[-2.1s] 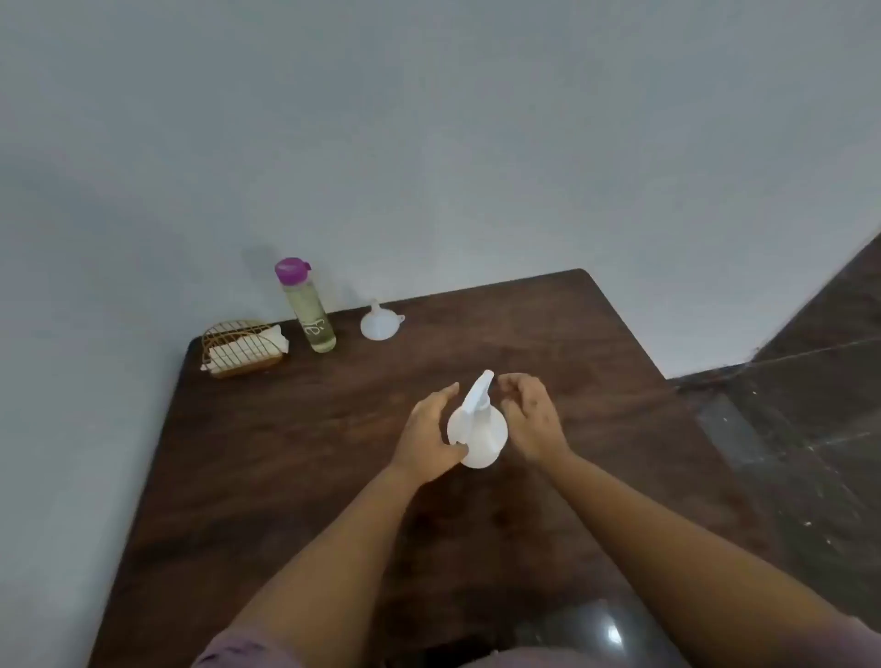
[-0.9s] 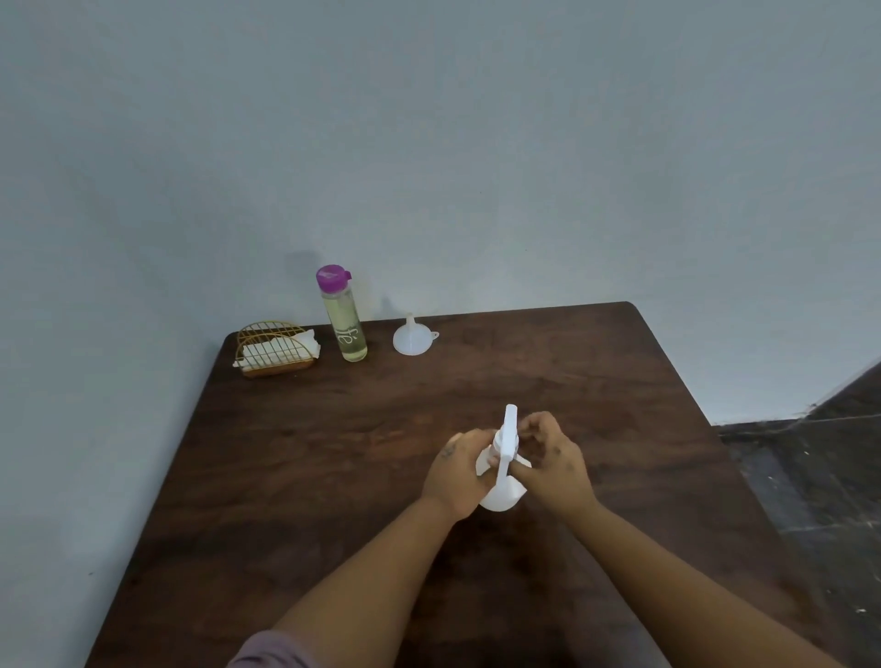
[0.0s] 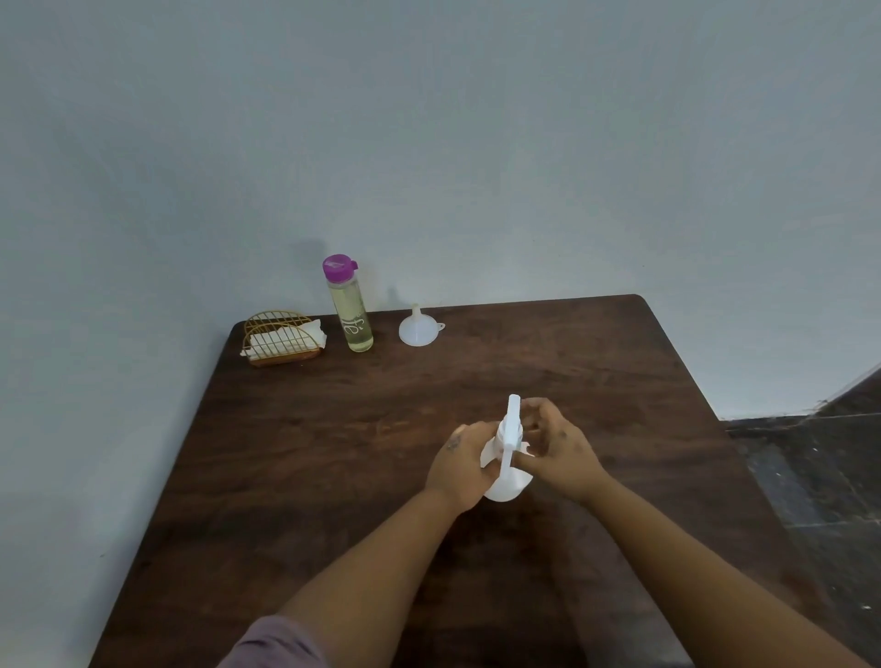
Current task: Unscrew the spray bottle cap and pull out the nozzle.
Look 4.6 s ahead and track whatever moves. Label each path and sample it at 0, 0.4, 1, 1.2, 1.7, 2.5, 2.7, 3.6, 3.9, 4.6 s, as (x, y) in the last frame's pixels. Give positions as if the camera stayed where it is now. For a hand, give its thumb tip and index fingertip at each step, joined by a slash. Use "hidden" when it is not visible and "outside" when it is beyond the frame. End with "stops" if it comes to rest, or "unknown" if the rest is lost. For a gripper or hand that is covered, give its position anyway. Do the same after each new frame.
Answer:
white spray nozzle with dip tube: (512, 427) (512, 425) (512, 427) (512, 425) (513, 425) (509, 423) (511, 423) (498, 392) (504, 355) (528, 280)
left hand: (503, 452)/(502, 428) (506, 453)/(501, 424) (503, 452)/(502, 429) (506, 453)/(501, 425) (505, 453)/(497, 425) (506, 453)/(500, 427) (507, 452)/(498, 425) (495, 454)/(480, 425) stops
right hand: (502, 453)/(511, 413) (507, 455)/(509, 411) (488, 444)/(521, 420) (514, 442)/(509, 419) (522, 440)/(527, 425) (491, 440)/(516, 427) (513, 449)/(506, 413) (486, 404)/(493, 388) (490, 365)/(499, 351) (508, 285)/(525, 280)

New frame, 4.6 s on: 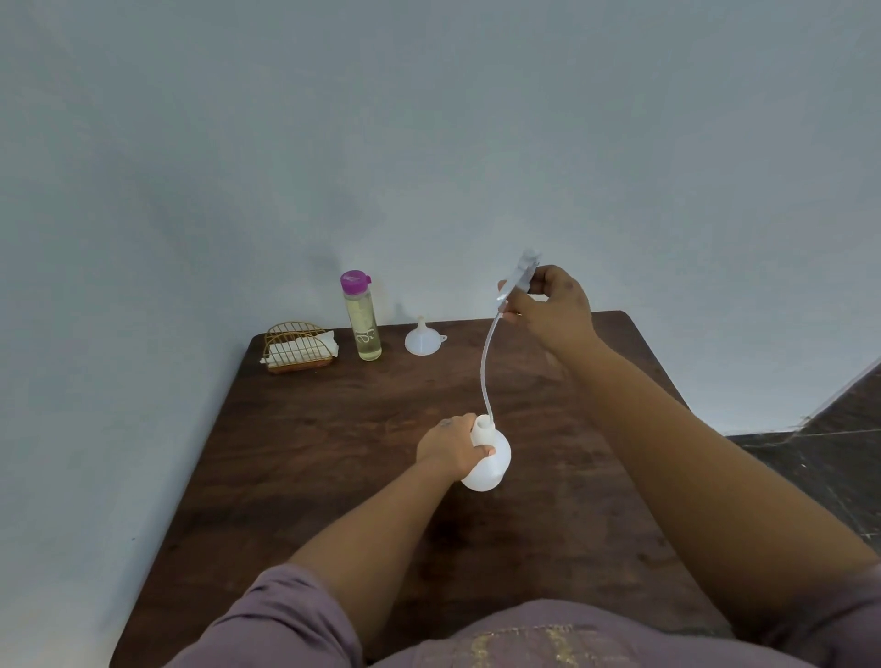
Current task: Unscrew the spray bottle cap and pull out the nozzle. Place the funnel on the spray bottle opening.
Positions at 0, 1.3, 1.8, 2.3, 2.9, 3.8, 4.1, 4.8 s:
white spray nozzle with dip tube: (519, 277) (632, 319) (615, 437) (583, 493) (581, 505) (576, 510) stops
left hand: (491, 444)/(475, 419) (510, 409)/(471, 389) (566, 415)/(585, 437) (567, 444)/(573, 449) (571, 471)/(544, 451) (393, 352)/(384, 338) (386, 354)/(379, 343) (403, 347)/(396, 333)
right hand: (503, 285)/(517, 282) (614, 310)/(614, 308) (595, 426)/(626, 427) (614, 494)/(603, 481) (609, 508)/(610, 489) (445, 343)/(447, 330) (449, 333)/(450, 332) (441, 331)/(439, 329)

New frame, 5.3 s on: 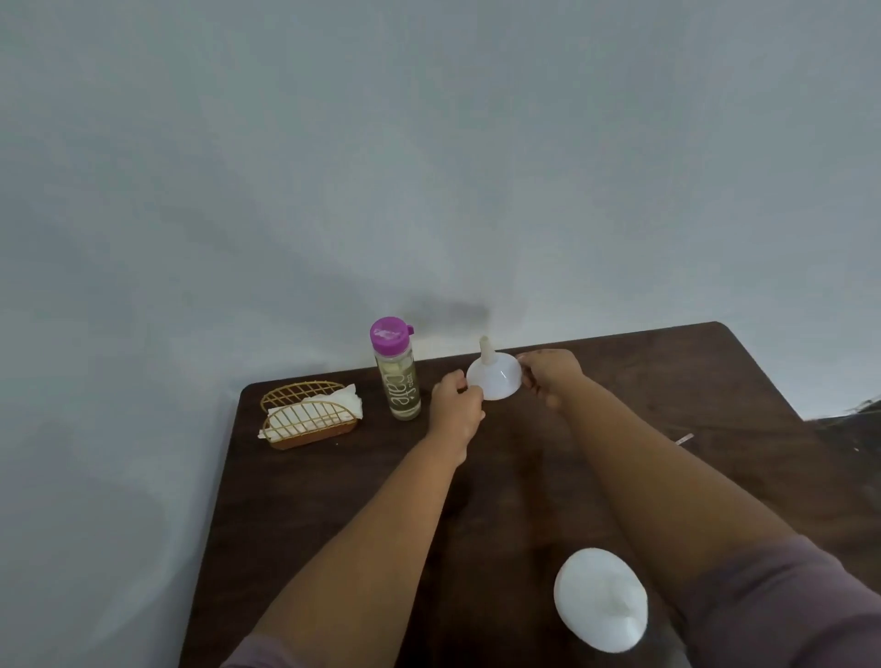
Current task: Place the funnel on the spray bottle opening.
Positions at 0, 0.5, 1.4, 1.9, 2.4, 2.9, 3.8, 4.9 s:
white plastic funnel: (493, 375) (560, 454) (658, 571) (641, 576) (652, 597) (654, 591) stops
left hand: (473, 393)/(460, 372) (534, 478)/(531, 463) (632, 586)/(601, 542) (613, 590)/(598, 554) (608, 585)/(600, 560) (609, 593)/(587, 554) (619, 587)/(593, 561) (405, 442)/(383, 420)
right hand: (523, 372)/(516, 373) (604, 442)/(592, 439) (709, 548)/(693, 530) (683, 557)/(676, 547) (703, 564)/(675, 577) (704, 574)/(684, 582) (707, 561)/(672, 560) (522, 402)/(531, 375)

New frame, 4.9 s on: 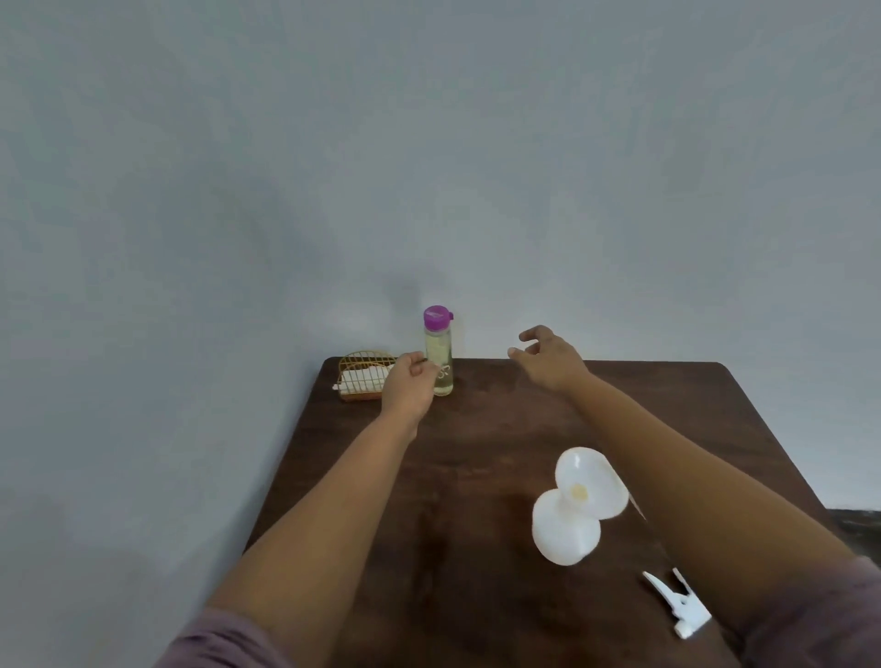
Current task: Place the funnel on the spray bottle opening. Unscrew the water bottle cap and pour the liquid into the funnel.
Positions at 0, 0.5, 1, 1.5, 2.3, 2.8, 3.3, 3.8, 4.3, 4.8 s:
clear water bottle with white lettering: (440, 361) (435, 361) (443, 367) (457, 484) (450, 558) (458, 551) (451, 556) (451, 562) (453, 559) (456, 553)
purple bottle cap: (438, 317) (433, 315) (444, 324) (455, 432) (446, 471) (439, 497) (434, 509) (439, 512) (443, 516) (447, 519)
left hand: (435, 363)/(423, 355) (419, 318)/(414, 310) (432, 332)/(433, 325) (465, 474)/(453, 427) (460, 537)/(455, 495) (453, 545)/(459, 501) (468, 564)/(463, 509) (456, 529)/(454, 515) (459, 553)/(458, 512) (463, 561)/(468, 506)
right hand: (512, 346)/(524, 338) (426, 325)/(439, 296) (439, 336)/(446, 312) (447, 454)/(449, 411) (400, 471)/(430, 424) (435, 497)/(440, 472) (405, 508)/(452, 499) (435, 477)/(461, 481) (421, 482)/(451, 495) (448, 538)/(418, 494)

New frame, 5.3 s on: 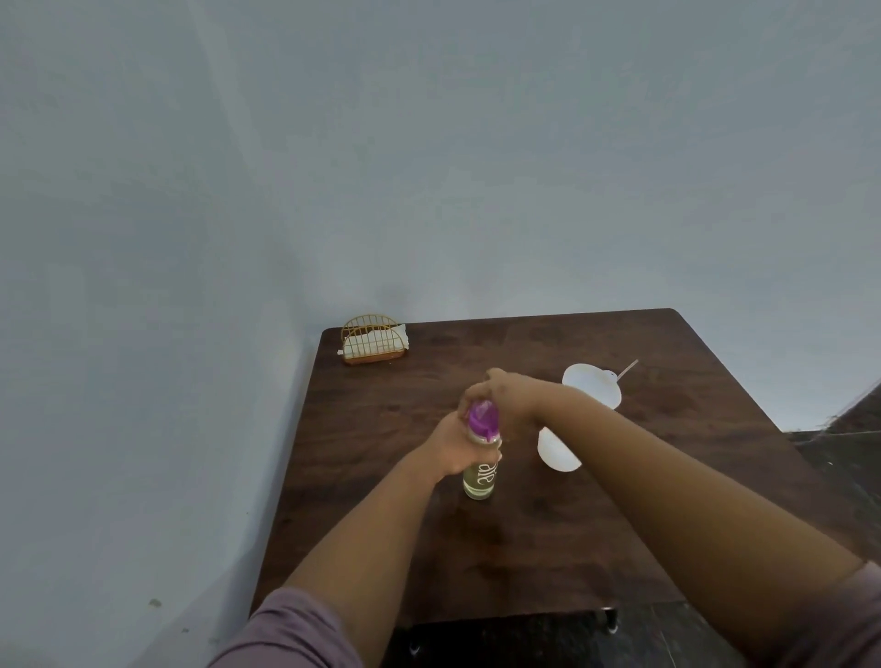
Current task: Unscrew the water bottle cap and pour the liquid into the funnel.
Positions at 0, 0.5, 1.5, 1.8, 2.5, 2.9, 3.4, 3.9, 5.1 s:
clear water bottle with white lettering: (480, 468) (480, 465) (480, 466) (478, 465) (480, 463) (484, 453) (486, 453) (486, 453) (690, 449)
purple bottle cap: (483, 419) (481, 414) (477, 410) (473, 410) (483, 411) (526, 422) (648, 506) (636, 507) (637, 507)
left hand: (497, 461)/(498, 432) (504, 462)/(498, 421) (508, 463)/(495, 430) (501, 460)/(498, 433) (504, 462)/(498, 422) (505, 463)/(495, 423) (511, 455)/(490, 420) (514, 454)/(493, 423) (600, 387)/(607, 363)
right hand: (500, 436)/(462, 408) (474, 427)/(454, 391) (465, 410)/(487, 406) (456, 418)/(466, 387) (484, 427)/(473, 398) (508, 442)/(524, 407) (625, 512)/(663, 490) (614, 503)/(662, 493) (656, 439)/(663, 407)

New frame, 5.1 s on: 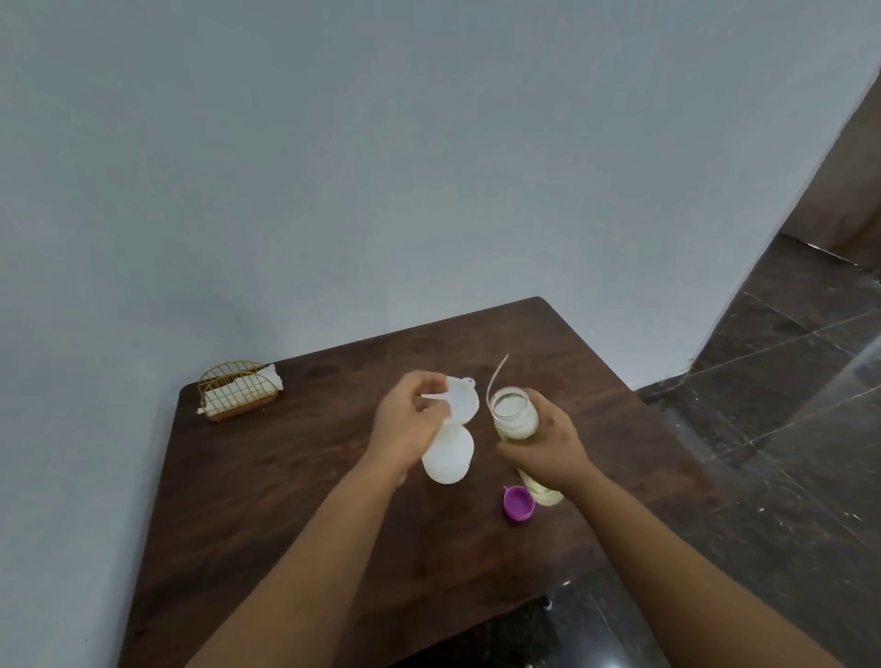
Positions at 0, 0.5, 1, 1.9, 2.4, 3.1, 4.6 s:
clear water bottle with white lettering: (529, 448) (526, 384) (514, 364) (501, 360) stops
left hand: (442, 405)/(446, 379) (429, 400)/(422, 402) (426, 406)/(423, 399) stops
right hand: (499, 445)/(501, 411) (500, 400)/(499, 376) (492, 385)/(478, 357) (477, 384)/(466, 357) stops

